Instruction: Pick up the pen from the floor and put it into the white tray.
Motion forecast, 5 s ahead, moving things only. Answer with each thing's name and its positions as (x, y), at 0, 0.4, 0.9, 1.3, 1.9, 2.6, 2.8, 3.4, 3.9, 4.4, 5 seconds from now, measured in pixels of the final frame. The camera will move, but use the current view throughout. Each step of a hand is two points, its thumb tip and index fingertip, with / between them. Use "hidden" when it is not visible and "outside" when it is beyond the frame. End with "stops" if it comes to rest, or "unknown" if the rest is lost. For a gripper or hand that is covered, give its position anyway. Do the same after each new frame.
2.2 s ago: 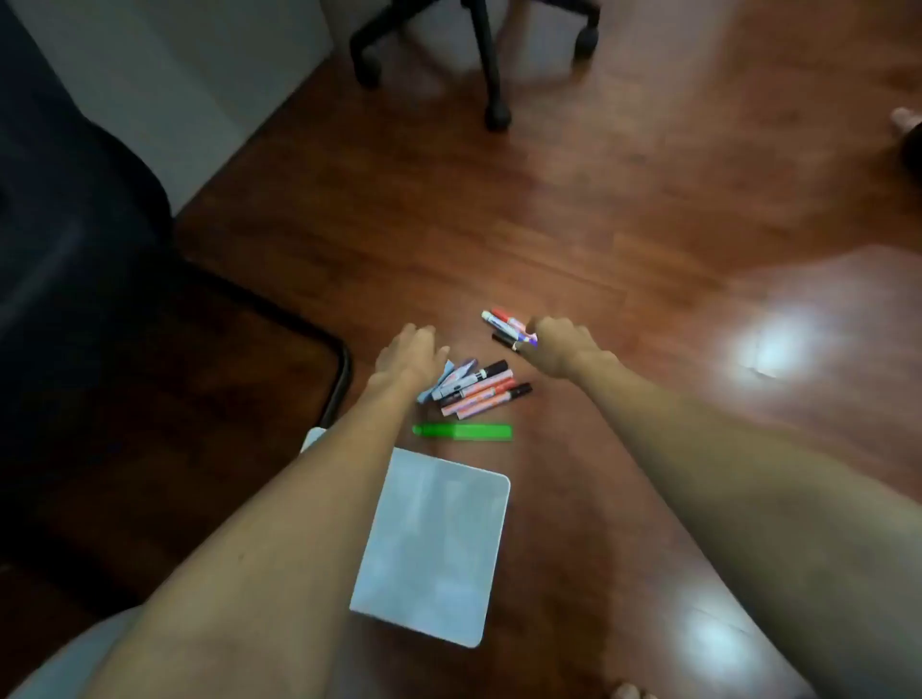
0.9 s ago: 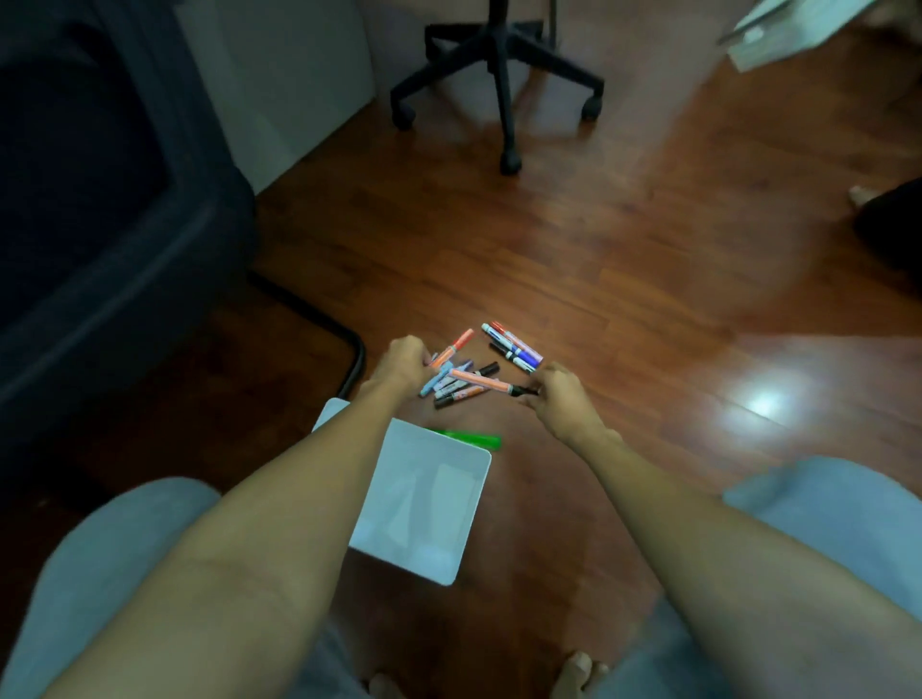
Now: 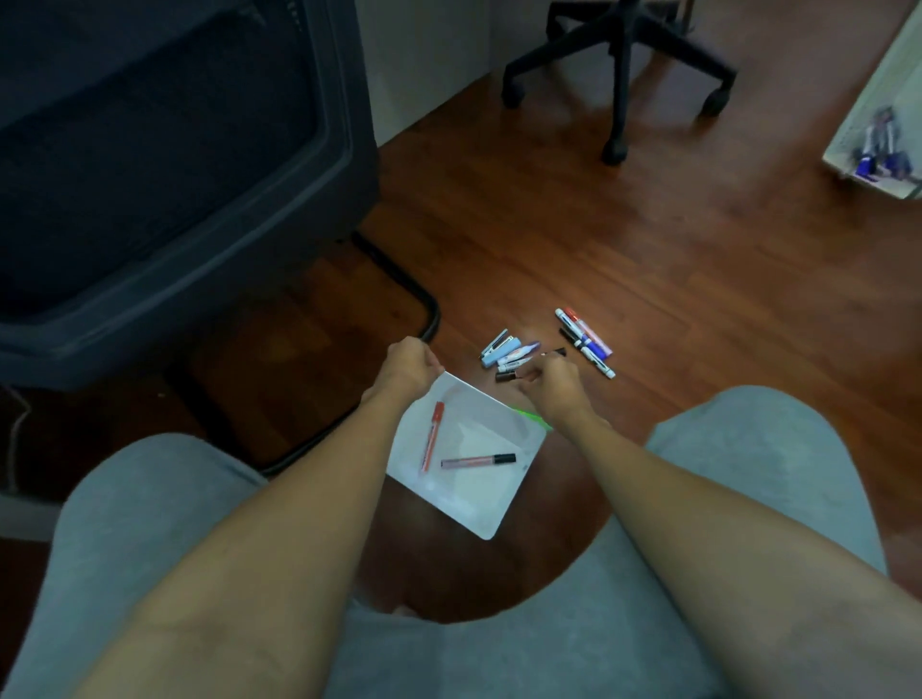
orange marker with black cap: (521, 370) (521, 370) (521, 370) (542, 365) (485, 331) (428, 455) stops
green ruler: (530, 417) (530, 417) (530, 417) (527, 418) (520, 363) (468, 467) stops
light blue stapler: (500, 349) (500, 349) (500, 349) (500, 349) (500, 349) (500, 349) (500, 349) (500, 349) (506, 340) (482, 316) (418, 392)
white marker with black cap: (527, 360) (527, 360) (527, 360) (527, 360) (527, 360) (527, 360) (527, 360) (527, 360) (544, 377) (535, 343) (462, 411)
left hand: (440, 365)/(437, 373) (508, 351)/(504, 349) (526, 377)/(526, 359) (533, 371)/(533, 356) (471, 346)/(466, 343) (431, 365)/(426, 365) (466, 356)/(460, 352) (499, 346)/(494, 343) (500, 352)/(494, 340) (479, 334)/(467, 319) (410, 412)/(399, 397)
right hand: (521, 385)/(518, 384) (556, 395)/(556, 389) (548, 436)/(549, 414) (559, 437)/(566, 426) (567, 377)/(571, 369) (528, 392)/(524, 388) (542, 393)/(551, 392) (548, 350)/(556, 367) (543, 345)/(559, 357) (532, 316)/(550, 322) (446, 396)/(469, 399)

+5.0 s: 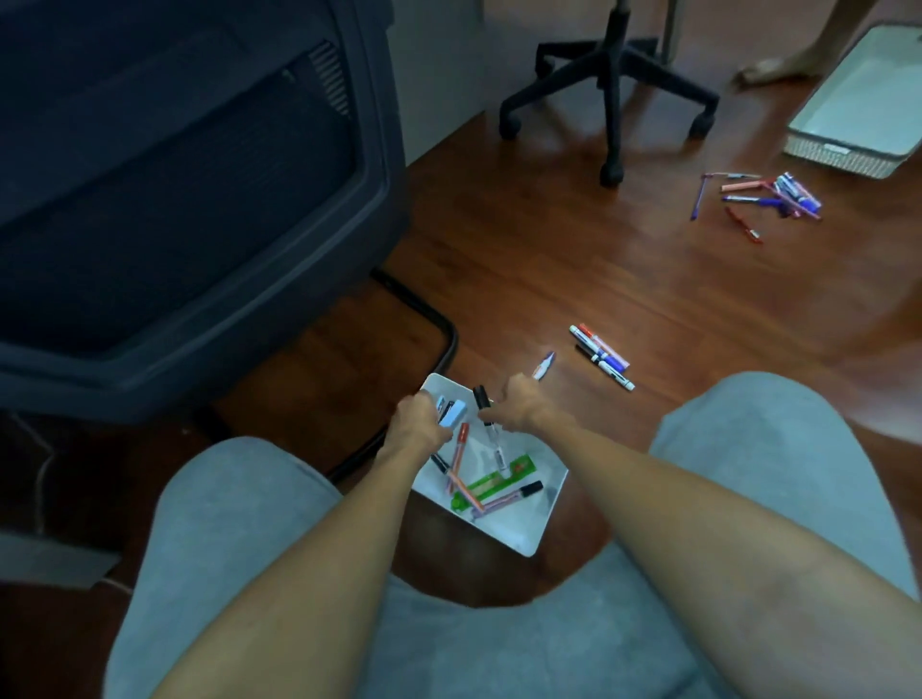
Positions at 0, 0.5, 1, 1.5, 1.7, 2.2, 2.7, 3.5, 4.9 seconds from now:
light blue stapler: (451, 412) hidden hidden hidden hidden (441, 479) stops
white correction pen with purple cap: (543, 366) (543, 366) (548, 362) (546, 354) (536, 336) (474, 377) hidden hidden (453, 506)
white marker with black cap: (605, 366) (605, 366) (605, 366) (602, 354) (594, 346) (516, 386) (474, 471) stops
white marker with blue cap: (596, 349) (596, 349) (596, 349) (596, 349) (596, 349) (596, 349) (596, 349) (598, 344) (487, 364)
orange marker with red cap: (604, 344) (604, 344) (604, 344) (604, 344) (604, 344) (604, 344) (604, 344) (604, 344) (527, 367)
left hand: (445, 433)/(432, 419) (481, 381)/(474, 378) (552, 361)/(534, 370) (544, 365)/(533, 366) (537, 349)/(523, 350) (477, 397)/(458, 400) (467, 391)/(450, 395) (590, 336)/(569, 347) (487, 346)/(478, 354)
right hand: (480, 414)/(503, 416) (524, 388)/(543, 391) (624, 380)/(624, 380) (614, 380)/(626, 376) (606, 376)/(614, 373) (538, 410)/(549, 420) (537, 409)/(547, 415) (626, 357)/(634, 356) (525, 404)/(540, 409)

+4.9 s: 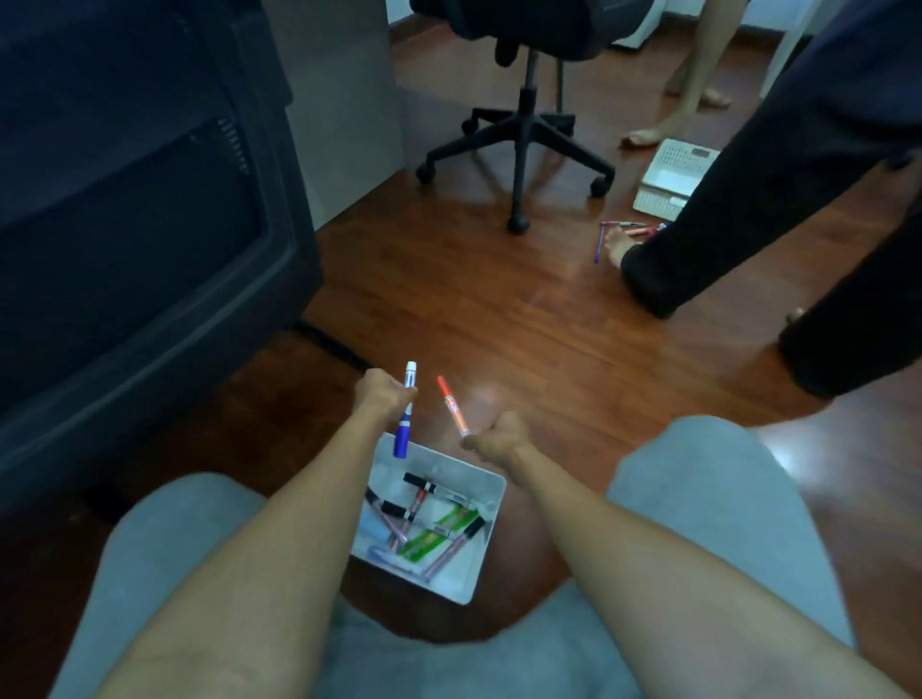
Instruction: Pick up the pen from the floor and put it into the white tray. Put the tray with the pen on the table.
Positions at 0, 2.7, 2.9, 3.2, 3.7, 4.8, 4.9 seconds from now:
orange marker with red cap: (454, 408) outside stops

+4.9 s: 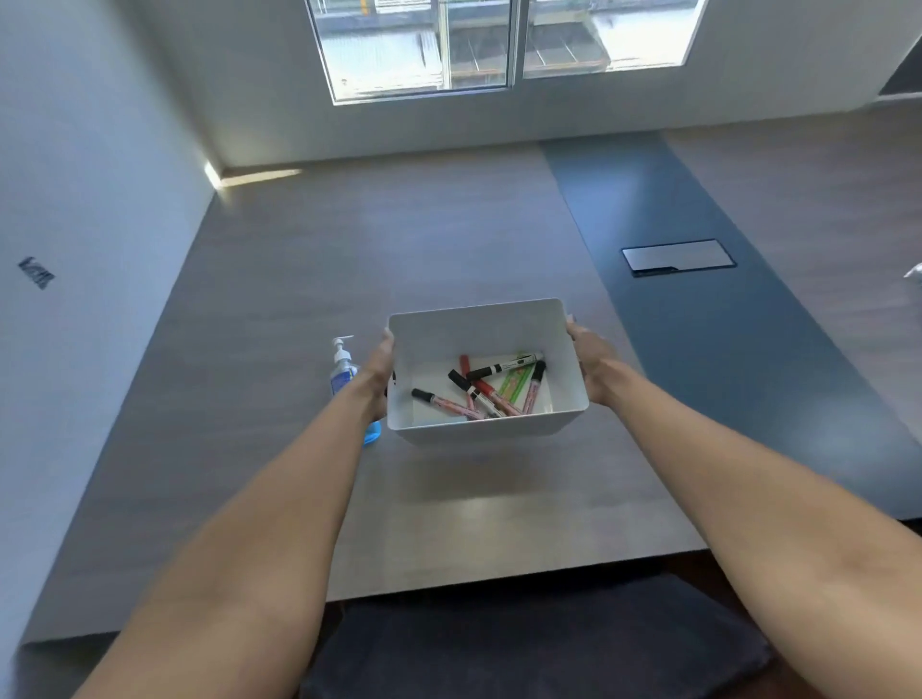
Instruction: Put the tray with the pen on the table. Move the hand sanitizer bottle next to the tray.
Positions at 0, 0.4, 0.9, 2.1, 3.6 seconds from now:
blue hand sanitizer pump bottle: (353, 395) (353, 395) (353, 395) (339, 399) (326, 379)
left hand: (395, 326)/(432, 355) (387, 340)/(402, 372) (373, 313)/(352, 318) (293, 378)/(294, 391) (323, 397)/(314, 378)
right hand: (560, 312)/(553, 333) (553, 337)/(531, 359) (528, 315)/(546, 298) (332, 365)/(351, 370) (319, 400)/(350, 363)

